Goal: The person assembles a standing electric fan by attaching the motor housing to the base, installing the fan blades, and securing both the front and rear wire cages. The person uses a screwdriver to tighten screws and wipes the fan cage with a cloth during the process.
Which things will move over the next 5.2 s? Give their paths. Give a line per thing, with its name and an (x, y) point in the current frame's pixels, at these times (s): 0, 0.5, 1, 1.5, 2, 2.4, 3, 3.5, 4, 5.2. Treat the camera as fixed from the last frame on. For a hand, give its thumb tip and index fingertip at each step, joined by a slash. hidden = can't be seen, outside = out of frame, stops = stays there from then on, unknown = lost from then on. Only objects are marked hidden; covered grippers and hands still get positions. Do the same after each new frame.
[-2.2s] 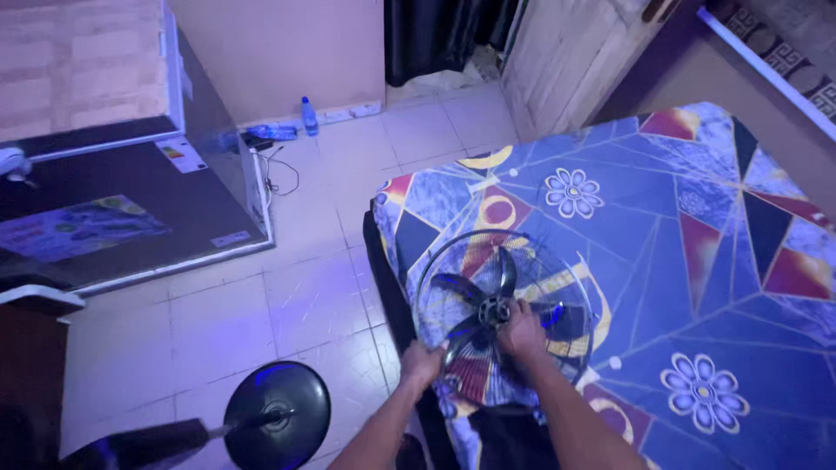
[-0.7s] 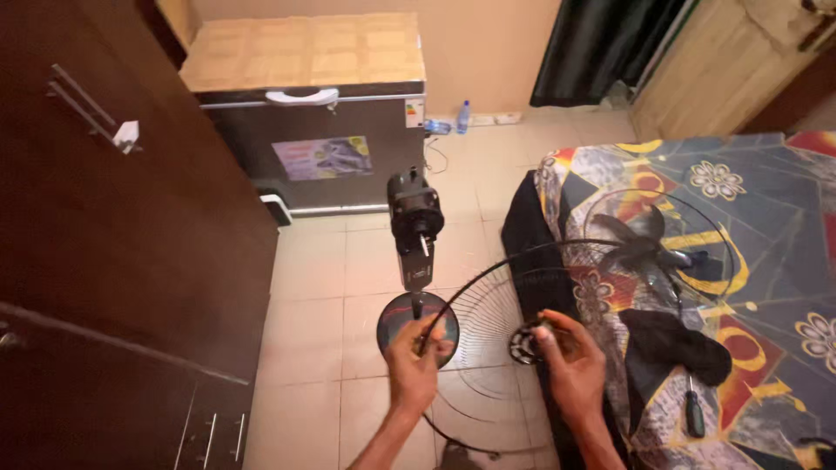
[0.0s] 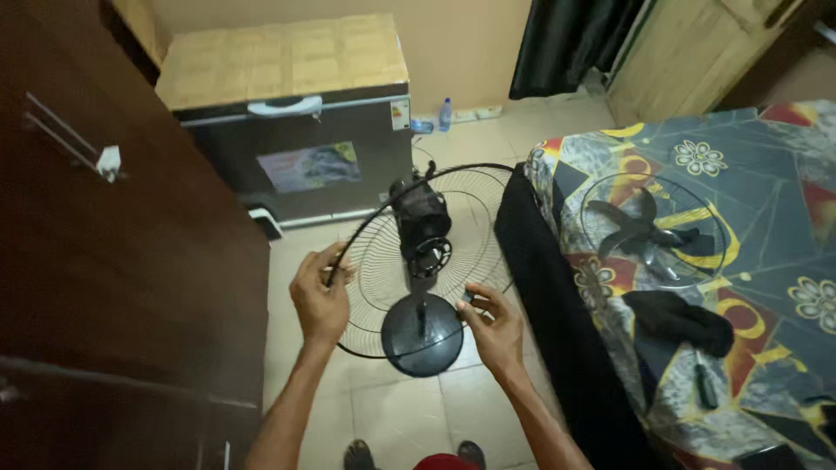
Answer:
black wire rear fan cage with open ring hub: (428, 257) (442, 252) (436, 249) (438, 230) (428, 207) (418, 213) (431, 211) (432, 209) (434, 212) (439, 214)
black plastic cage lock nut: (468, 299) (458, 293) (447, 278) (453, 265) (449, 260) (445, 251) (444, 230) (442, 227) (451, 228) (452, 223)
left hand: (342, 265)/(344, 244) (363, 236)/(366, 215) (364, 236)/(367, 208) (379, 214)/(383, 190) (380, 193)/(388, 171) (381, 211)/(391, 187) (378, 197)/(390, 171) (381, 194)/(391, 171) (390, 191)/(397, 168) (409, 188)/(406, 165)
right hand: (460, 305)/(469, 287) (452, 290)/(466, 280) (436, 280)/(453, 264) (440, 262)/(451, 252) (441, 261)/(455, 252) (442, 247)/(458, 243) (431, 224)/(450, 223) (432, 221)/(454, 227) (459, 216)/(463, 229) (441, 218)/(455, 228)

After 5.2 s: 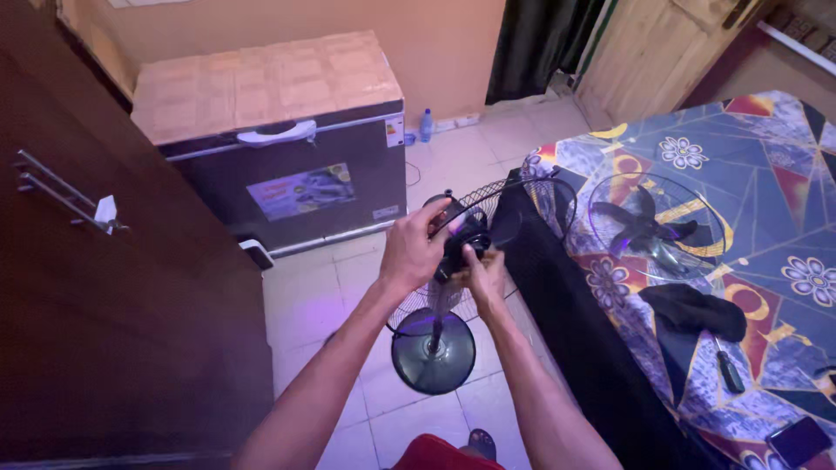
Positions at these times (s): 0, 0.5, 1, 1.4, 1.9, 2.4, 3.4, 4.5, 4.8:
black wire rear fan cage with open ring hub: (473, 245) (473, 242) (463, 244) (469, 250) (475, 257) (510, 273) (519, 278) (477, 244) (481, 244)
black pedestal fan stand with motor: (449, 264) (449, 264) (449, 264) (449, 264) (449, 260) (458, 257) (450, 256) (446, 242) (449, 236)
black plastic cage lock nut: (477, 249) (475, 246) (459, 246) (466, 251) (474, 257) hidden hidden hidden hidden
left hand: (454, 228)/(445, 203) (413, 261)/(422, 227) (418, 255)/(407, 231) (406, 282)/(386, 250) (417, 319)/(404, 270) (378, 279)/(387, 260) (445, 273)/(455, 255) (464, 251)/(467, 255) (463, 246)/(474, 254)
right hand: (466, 246)/(478, 253) (471, 247)/(480, 255) (465, 236)/(459, 248) (464, 248)/(472, 254) (483, 256)/(485, 256) (493, 274)/(497, 271) (507, 260)/(507, 273) (478, 253)/(476, 252) (537, 257)/(531, 250)

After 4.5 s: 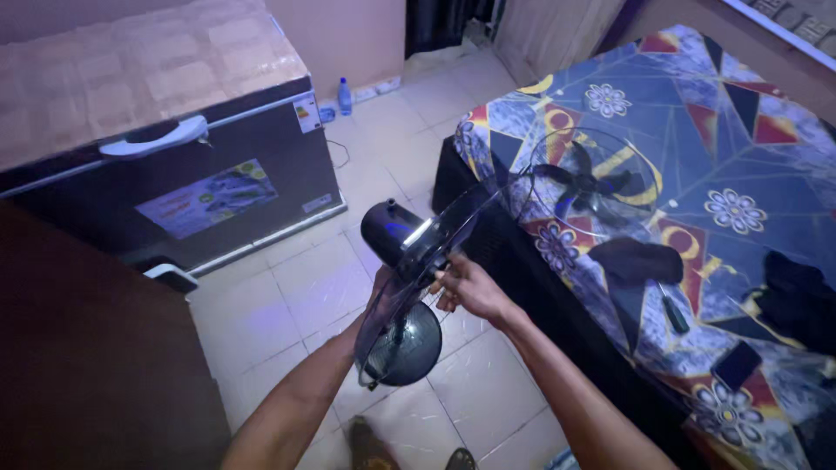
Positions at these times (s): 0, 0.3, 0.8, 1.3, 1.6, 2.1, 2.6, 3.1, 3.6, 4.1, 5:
black wire rear fan cage with open ring hub: (434, 261) (441, 253) (463, 282) (460, 310) (447, 319) (451, 323) (392, 310) (396, 308) (398, 298) (396, 299) (395, 312)
black pedestal fan stand with motor: (397, 261) (399, 254) (419, 267) (412, 285) (411, 277) (409, 281) (409, 265) (421, 267) (426, 257) (414, 260) (414, 268)
left hand: (419, 268)/(422, 267) (419, 264)/(430, 267) (423, 255)/(423, 252) (410, 285)/(396, 274) (324, 317)/(294, 297) (441, 352)/(417, 334) (365, 271)/(359, 257) (375, 287)/(367, 281) (383, 288)/(391, 284) stops
right hand: (438, 273)/(434, 268) (501, 265)/(492, 254) (453, 216)/(444, 220) (425, 251)/(401, 258) (405, 241)/(400, 251) (402, 257)/(394, 265) (426, 242)/(418, 249) (439, 256)/(438, 254) (446, 261)/(439, 252) (436, 278)/(433, 256) (440, 258)/(434, 261)

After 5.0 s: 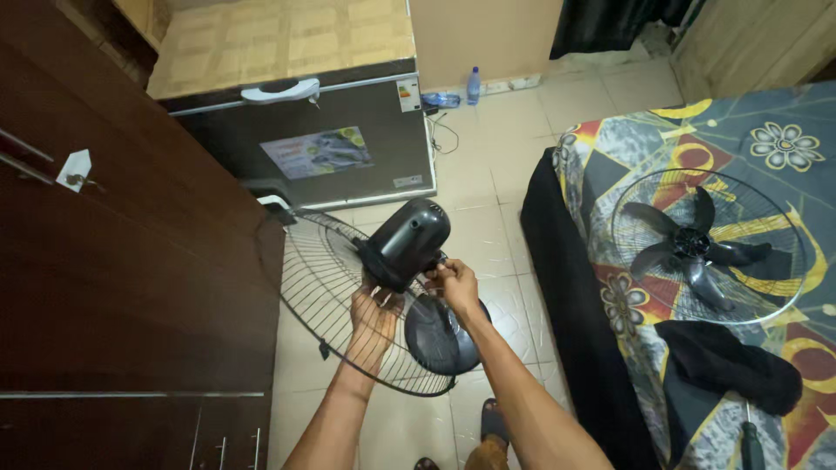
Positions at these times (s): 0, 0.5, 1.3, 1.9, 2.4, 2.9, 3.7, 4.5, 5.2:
black wire rear fan cage with open ring hub: (359, 295) (347, 310) (366, 270) stops
black five-blade fan propeller: (690, 244) (690, 244) (690, 244) (690, 244) (681, 250) (696, 245) (506, 447) (208, 417) (274, 325)
left hand: (367, 272)/(382, 270) (346, 290)/(369, 290) (422, 385)/(427, 358) (506, 406)/(505, 404) (606, 356)/(595, 350) (554, 353)/(545, 350) outside/(345, 448) (186, 428)/(202, 420) (265, 350)/(274, 332)
right hand: (441, 266)/(436, 266) (441, 277)/(442, 274) (491, 393)/(494, 383) (614, 335)/(628, 328) (664, 286)/(662, 240) (679, 271)/(666, 245) outside/(577, 425) (240, 407)/(255, 385) (329, 417)/(341, 410)

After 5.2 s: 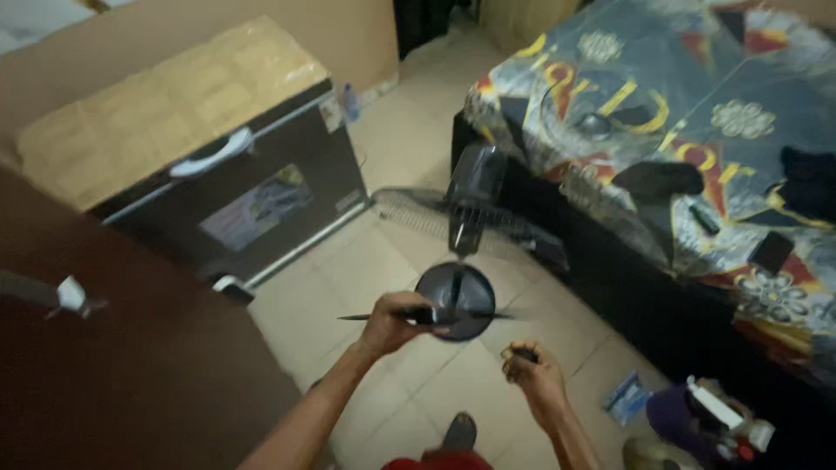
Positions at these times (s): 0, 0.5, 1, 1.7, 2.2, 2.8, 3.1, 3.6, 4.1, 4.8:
black five-blade fan propeller: (421, 315) (450, 238) (452, 223) (459, 221) (447, 206) (467, 218) (469, 222) (467, 231) stops
small black blade cap knob: (524, 355) (475, 329) (451, 340) (450, 323) (481, 283) (472, 253) (469, 263) (474, 279) stops
left hand: (438, 330)/(436, 311) (437, 268)/(454, 250) (446, 251)/(462, 236) (459, 246)/(469, 229) (465, 241)/(466, 227) (456, 251)/(477, 224) (451, 250)/(476, 219) (446, 250)/(478, 226) (443, 244)/(478, 227) (458, 249)/(479, 228)
right hand: (511, 356)/(513, 346) (459, 331)/(468, 329) (436, 334)/(445, 333) (436, 318)/(446, 317) (467, 274)/(475, 273) (467, 247)/(476, 241) (469, 251)/(472, 252) (469, 269)/(470, 274) (470, 260)/(470, 263) (471, 262)/(472, 267)

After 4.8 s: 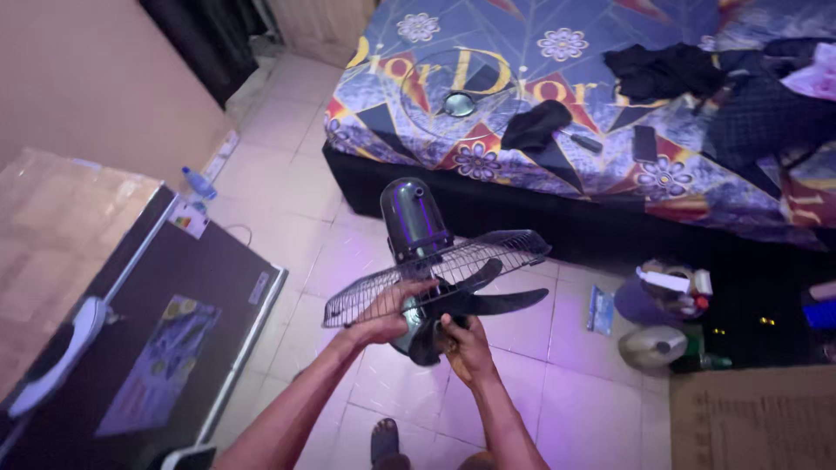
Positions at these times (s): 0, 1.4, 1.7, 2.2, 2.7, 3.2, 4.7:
black five-blade fan propeller: (445, 307) (438, 279) (445, 256) (463, 242) (461, 242) (459, 241) (454, 239)
small black blade cap knob: (453, 324) (455, 314) (460, 294) (462, 266) (463, 260) (464, 257) (467, 247)
left hand: (429, 316)/(437, 281) (435, 301)/(428, 267) (440, 274)/(433, 254) (461, 253)/(452, 232) (460, 250)/(446, 250) (450, 252)/(441, 250) (454, 240)/(447, 230)
right hand: (444, 315)/(447, 319) (442, 287)/(431, 300) (458, 285)/(460, 296) (462, 267)/(454, 260) (461, 271)/(464, 258) (471, 260)/(470, 252) (475, 253)/(470, 246)

